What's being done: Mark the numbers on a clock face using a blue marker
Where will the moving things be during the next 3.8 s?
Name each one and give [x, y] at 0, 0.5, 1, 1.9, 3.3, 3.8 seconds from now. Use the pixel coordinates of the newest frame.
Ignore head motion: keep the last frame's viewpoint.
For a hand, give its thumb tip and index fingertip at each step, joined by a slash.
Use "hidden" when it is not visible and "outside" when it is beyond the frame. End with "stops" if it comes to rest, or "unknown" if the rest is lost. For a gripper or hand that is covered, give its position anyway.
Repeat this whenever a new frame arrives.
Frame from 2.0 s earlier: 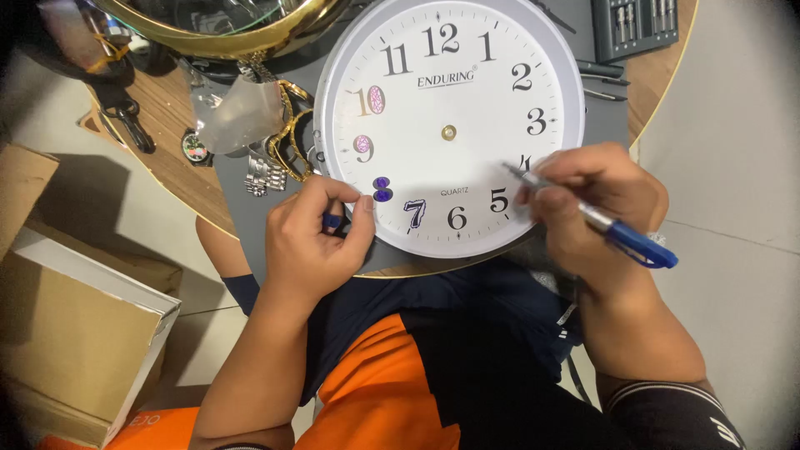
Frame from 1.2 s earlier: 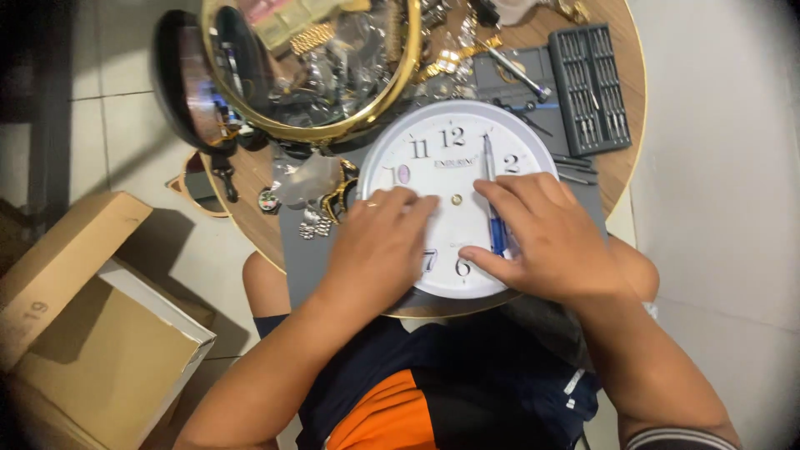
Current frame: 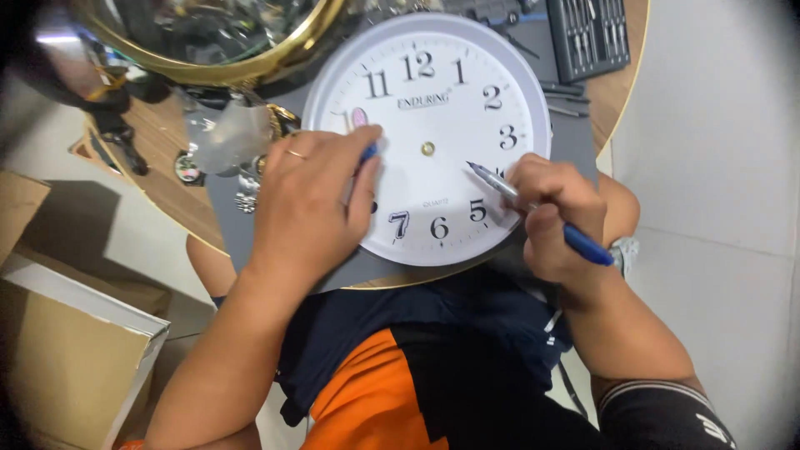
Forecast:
blue and silver marker: [540, 214] [517, 254] [517, 259] [501, 259] stops
blue marker cap: [368, 154] [353, 166] [351, 171] [346, 172] stops
left hand: [376, 160]/[378, 131] [362, 167]/[371, 139] [359, 173]/[366, 148] stops
right hand: [547, 205]/[520, 210] [467, 230]/[470, 228] [467, 230]/[478, 246] [459, 217]/[473, 241] stops

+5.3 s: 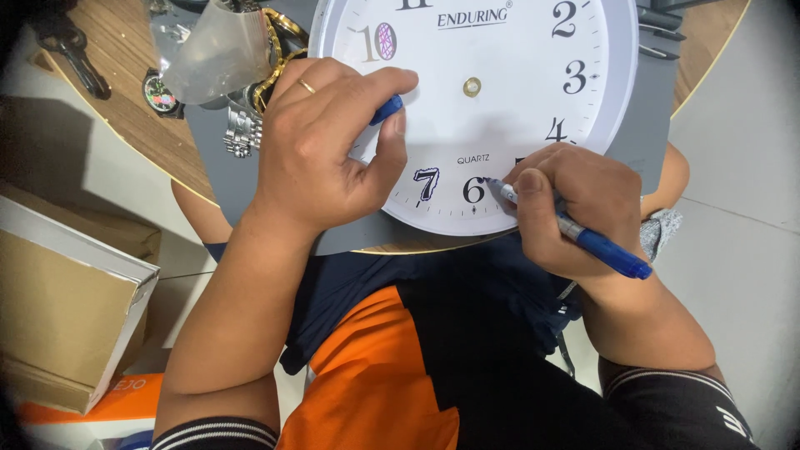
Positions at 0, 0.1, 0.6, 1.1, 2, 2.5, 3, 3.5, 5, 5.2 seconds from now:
left hand: [401, 109]/[410, 80] [398, 111]/[408, 83] [398, 111]/[408, 83] [396, 114]/[407, 85] [394, 114]/[409, 85] [393, 109]/[408, 85] [391, 111]/[407, 82] [388, 111]/[405, 83] stops
right hand: [524, 173]/[528, 198] [524, 171]/[525, 198] [522, 172]/[528, 200] [526, 173]/[531, 198] [524, 168]/[524, 196] [518, 169]/[521, 197] [521, 170]/[520, 194] [512, 161]/[514, 190] [514, 168]/[513, 199] [517, 168]/[515, 201]

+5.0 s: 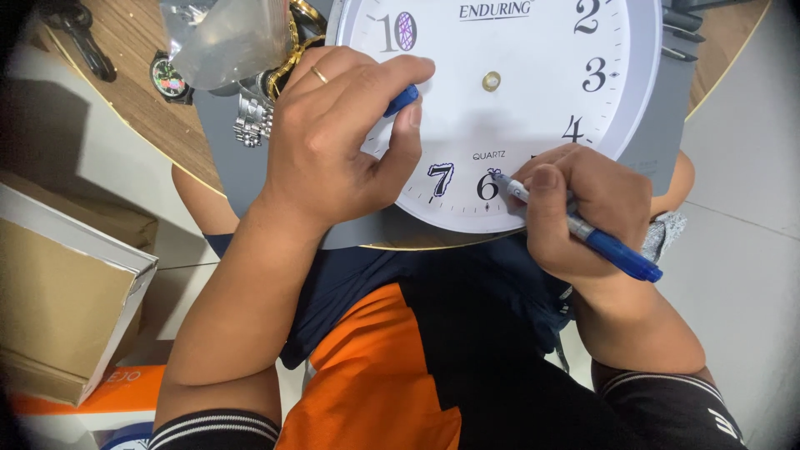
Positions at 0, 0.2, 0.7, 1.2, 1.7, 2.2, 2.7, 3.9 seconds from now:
blue and silver marker: [578, 226] [574, 226] [569, 226] [565, 228] stops
left hand: [409, 99]/[424, 69] [408, 99]/[423, 69] [406, 99]/[421, 69] [404, 99]/[423, 69] [404, 102]/[423, 72] [401, 100]/[421, 70] [402, 97]/[421, 67] [493, 443]/outside
right hand: [537, 164]/[532, 195] [539, 164]/[534, 197] [530, 164]/[532, 200] [522, 166]/[531, 206] [516, 172]/[525, 205] [515, 173]/[521, 203] [506, 175]/[523, 210] [508, 186]/[519, 211]

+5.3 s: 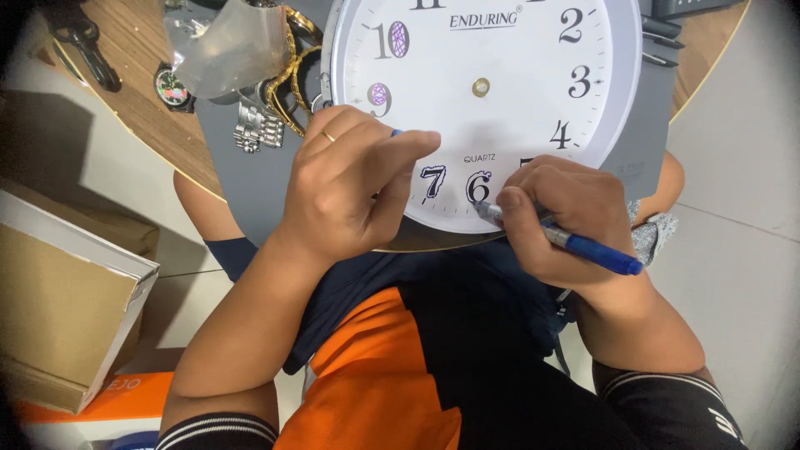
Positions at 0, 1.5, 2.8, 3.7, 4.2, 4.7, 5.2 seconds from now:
blue and silver marker: [559, 236] [559, 236] [565, 236] [568, 233] [570, 230] stops
blue marker cap: [395, 134] [394, 119] stops
left hand: [403, 157]/[435, 141] [411, 135]/[431, 125] stops
right hand: [503, 198]/[513, 220] [508, 197]/[513, 215] [512, 195]/[518, 217] [517, 190]/[521, 215] [521, 187]/[516, 207] [526, 185]/[517, 205] [527, 181]/[523, 202]

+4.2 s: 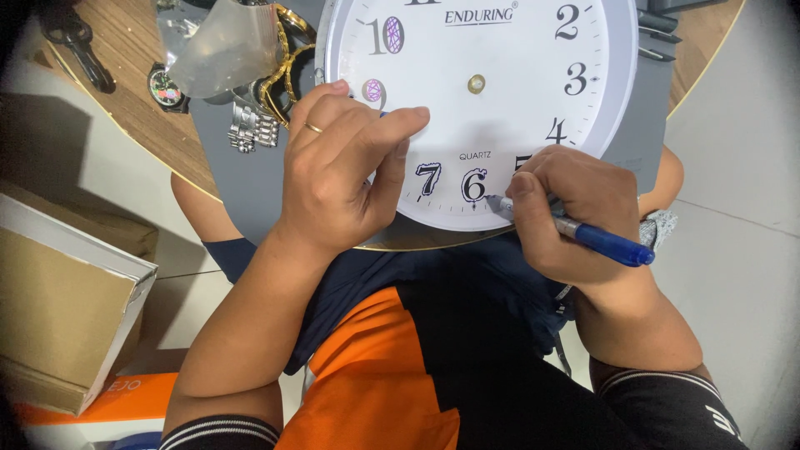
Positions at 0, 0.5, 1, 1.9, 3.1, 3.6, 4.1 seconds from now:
blue and silver marker: [569, 228] [571, 226] [571, 224] [565, 223] [552, 225] [555, 222] [557, 220]
right hand: [519, 184]/[514, 204] [524, 181]/[515, 202] [525, 177]/[521, 199] [517, 170]/[518, 198] [504, 176]/[506, 197] [511, 171]/[511, 195] [516, 165]/[512, 190]

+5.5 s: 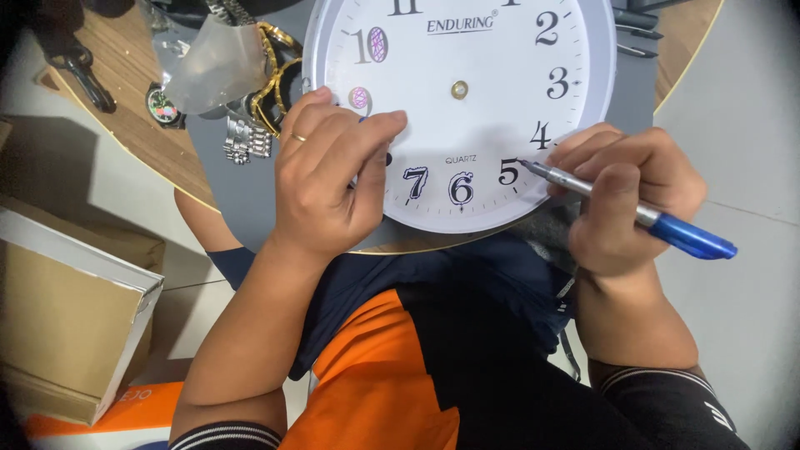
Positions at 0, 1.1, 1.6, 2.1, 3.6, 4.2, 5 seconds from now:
blue and silver marker: [628, 209] [620, 203] [604, 200] [638, 187] [596, 208] [595, 208] [589, 205]
left hand: [385, 139]/[399, 123] [363, 131]/[379, 113] [353, 128]/[369, 106] [334, 129]/[336, 103] [345, 147]/[361, 131] [350, 145]/[367, 132] [365, 148]/[378, 128]
right hand: [618, 161]/[595, 174] [639, 206]/[596, 163] [557, 170]/[581, 155] [602, 165]/[589, 142] [534, 178]/[555, 181] [545, 163]/[547, 189] [541, 163]/[545, 189]

